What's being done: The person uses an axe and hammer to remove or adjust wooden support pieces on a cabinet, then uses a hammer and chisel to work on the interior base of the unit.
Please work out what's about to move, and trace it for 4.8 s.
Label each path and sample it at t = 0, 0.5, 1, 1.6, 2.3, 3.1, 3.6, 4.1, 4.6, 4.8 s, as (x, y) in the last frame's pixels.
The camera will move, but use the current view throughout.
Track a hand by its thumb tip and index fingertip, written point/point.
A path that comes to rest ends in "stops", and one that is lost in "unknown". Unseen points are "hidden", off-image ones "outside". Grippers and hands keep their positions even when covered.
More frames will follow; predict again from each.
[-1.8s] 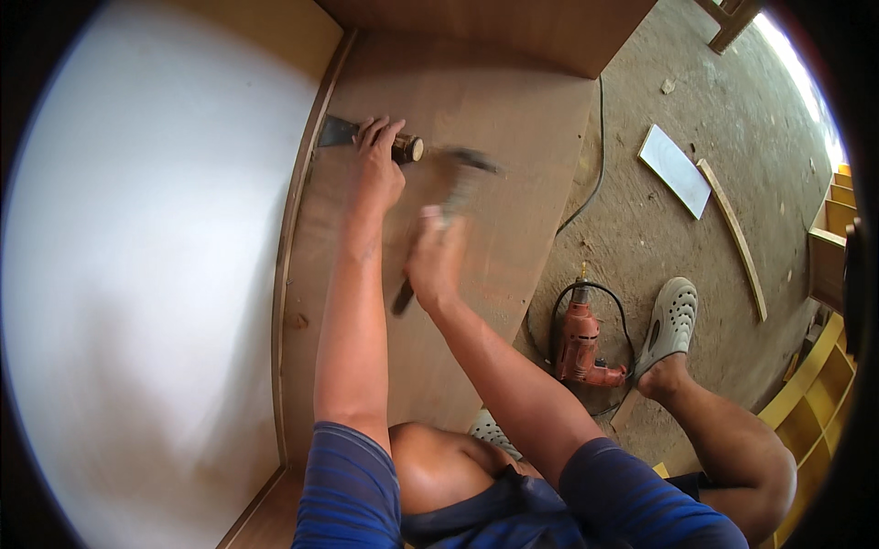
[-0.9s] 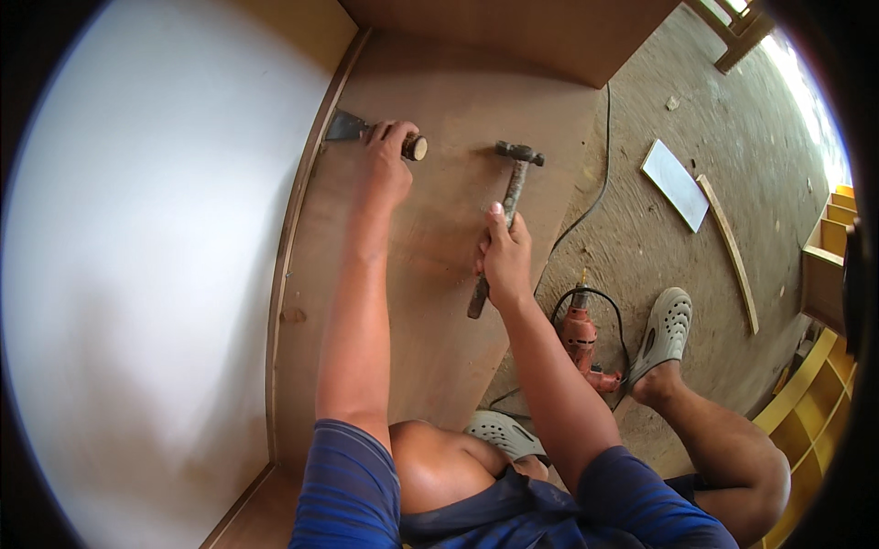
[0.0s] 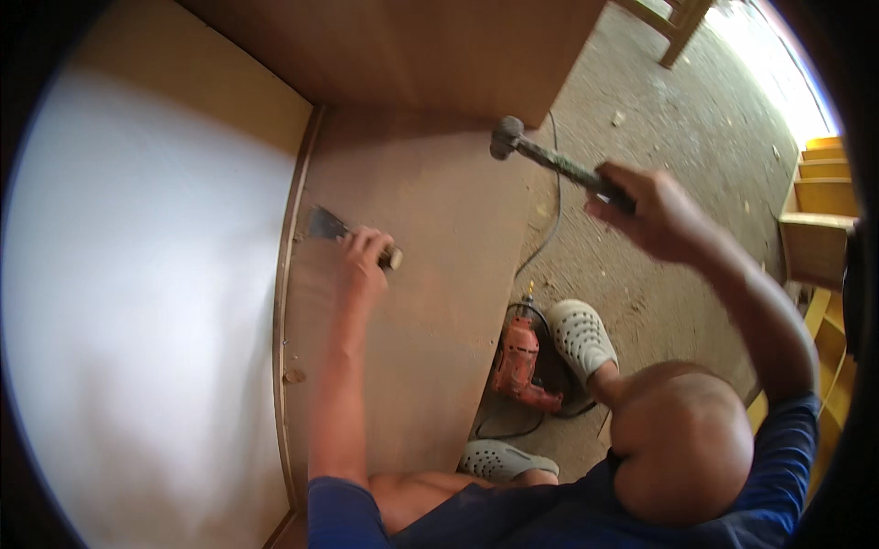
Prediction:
ball-peen hammer: (560, 165) (485, 161) (451, 178) (408, 196) (438, 206) (411, 208) (461, 155) (436, 126) stops
wide-blade chisel with wooden handle: (352, 237) (367, 158) (355, 143) (346, 138) (353, 148) (348, 150) stops
left hand: (373, 259)/(387, 244) (380, 187)/(397, 163) (361, 167)/(374, 138) (357, 165)/(375, 137) (360, 172)/(372, 146) (359, 172)/(364, 141) (384, 300)/(361, 286) (406, 316)/(378, 313) stops
right hand: (595, 210)/(605, 195) (474, 181)/(483, 193) (436, 196)/(441, 206) (395, 216)/(403, 223) (414, 209)/(415, 224) (394, 217)/(402, 232) (469, 171)/(467, 144) (365, 173)/(378, 155) stops

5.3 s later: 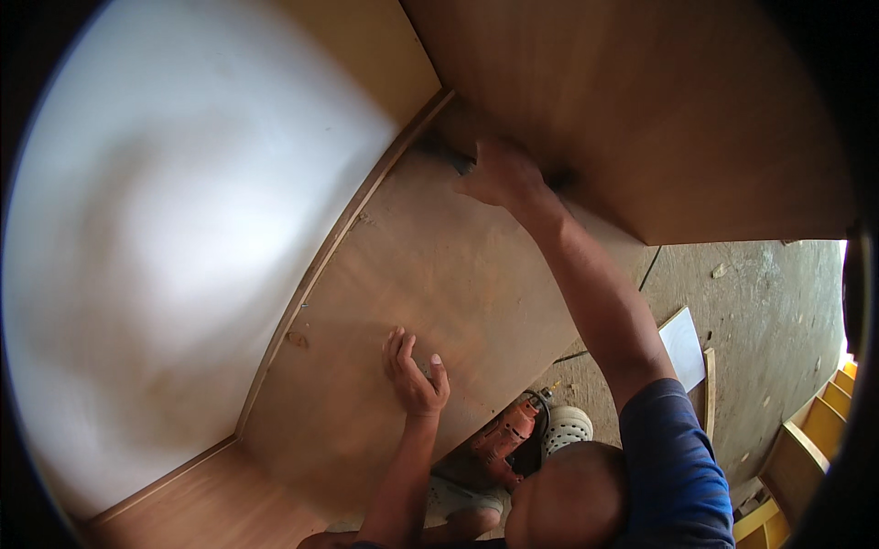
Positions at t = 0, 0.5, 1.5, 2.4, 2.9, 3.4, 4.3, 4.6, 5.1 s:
wide-blade chisel with wooden handle: (460, 162) (443, 177) (475, 111) (491, 126) (485, 140) (480, 128) (483, 131) (457, 202) (408, 239)
right hand: (467, 187)/(484, 171) (455, 211)/(469, 193) (467, 113)/(471, 97) (481, 138)/(490, 121) (467, 125)/(471, 143) (473, 120)/(488, 120) (492, 142)/(499, 156) (460, 215)/(475, 221) (430, 240)/(431, 232)

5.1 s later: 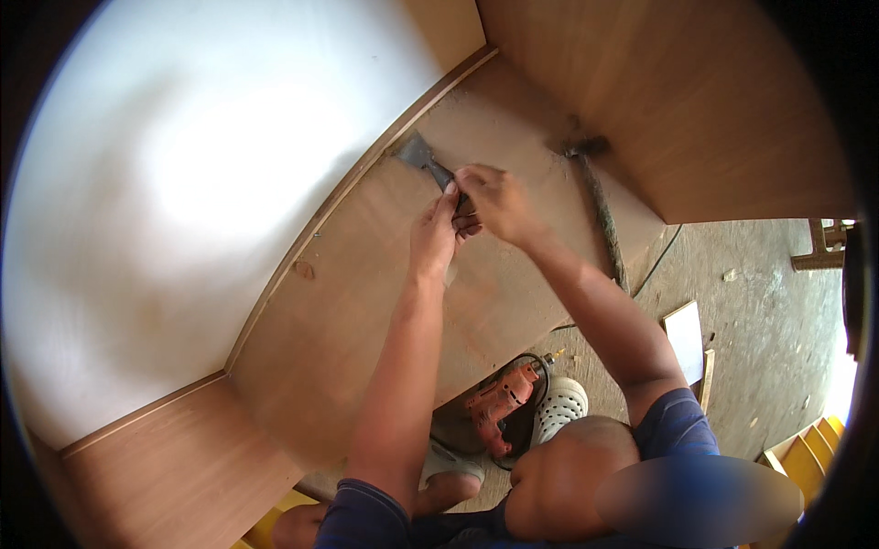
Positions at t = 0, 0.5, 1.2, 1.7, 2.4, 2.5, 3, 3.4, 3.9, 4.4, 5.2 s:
ball-peen hammer: (599, 203) (608, 210) (560, 237) (503, 224) (522, 239) (524, 237) (598, 226) (571, 154) (575, 158) (597, 191) (546, 212)
wide-blade chisel with wooden handle: (439, 173) (451, 145) (452, 144) (453, 145) (455, 153) (454, 153) (458, 150) stops
left hand: (445, 185)/(469, 191) (459, 146)/(472, 162) (455, 144)/(466, 162) (461, 147)/(469, 161) (472, 163)/(449, 180) (473, 163)/(450, 177) (487, 156)/(470, 185) (483, 155)/(468, 181) (479, 156)/(468, 177) (478, 154)/(466, 176) (494, 158)/(471, 175)
right hand: (460, 179)/(460, 175) (594, 206)/(612, 198) (497, 231)/(479, 247) (459, 226)/(455, 244) (499, 230)/(475, 249) (500, 230)/(480, 250) (583, 233)/(579, 223) (568, 178)/(559, 174) (560, 186)/(557, 180) (576, 209)/(574, 200) (545, 232)/(539, 226)

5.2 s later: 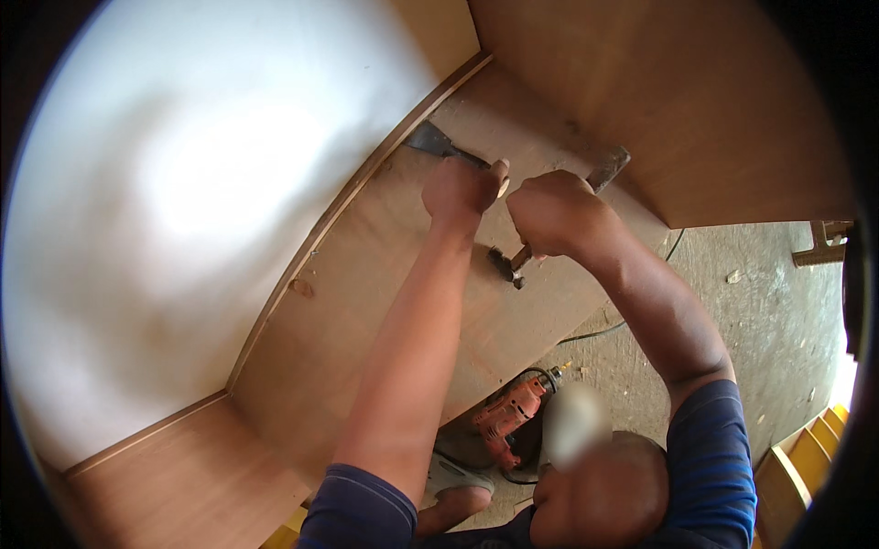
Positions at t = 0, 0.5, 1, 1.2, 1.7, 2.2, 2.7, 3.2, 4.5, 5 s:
ball-peen hammer: (552, 225) (555, 197) (564, 199) (567, 214) (599, 215) (587, 209) stops
wide-blade chisel with wooden handle: (460, 155) (449, 167) (448, 165) (448, 164) (447, 163) (448, 164) (446, 160) (441, 158) (516, 88) (518, 100)
left hand: (495, 169)/(472, 187) (485, 188)/(465, 196) (486, 183)/(460, 190) (487, 183)/(457, 193) (485, 180)/(460, 205) (443, 171)/(449, 195) (475, 168)/(472, 178) (477, 188)/(459, 190) (518, 296)/(509, 276) (512, 295)/(504, 274)
right hand: (551, 245)/(544, 239) (539, 221)/(528, 210) (545, 225)/(534, 213) (552, 233)/(541, 223) (568, 218)/(565, 203) (453, 167)/(449, 185) (451, 192)/(455, 186) (435, 173)/(454, 188) (502, 85)/(519, 89) (528, 101)/(528, 105)

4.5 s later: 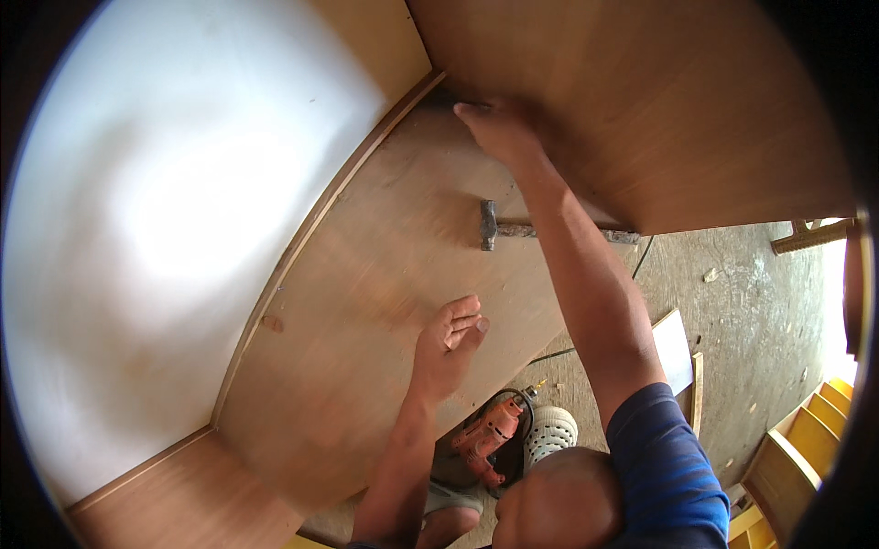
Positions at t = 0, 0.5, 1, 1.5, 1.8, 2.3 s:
wide-blade chisel with wooden handle: (470, 107) (473, 119) (447, 78) (446, 133) (442, 126) (440, 122)
left hand: (482, 323)/(473, 302) (476, 322)/(467, 300) (498, 331)/(486, 306) (480, 333)/(469, 309) (491, 338)/(478, 312) (483, 335)/(469, 308)
right hand: (454, 105)/(473, 107) (483, 120)/(484, 123) (441, 77)/(457, 88) (452, 139)/(457, 130) (445, 127)/(459, 130) (438, 125)/(453, 122)

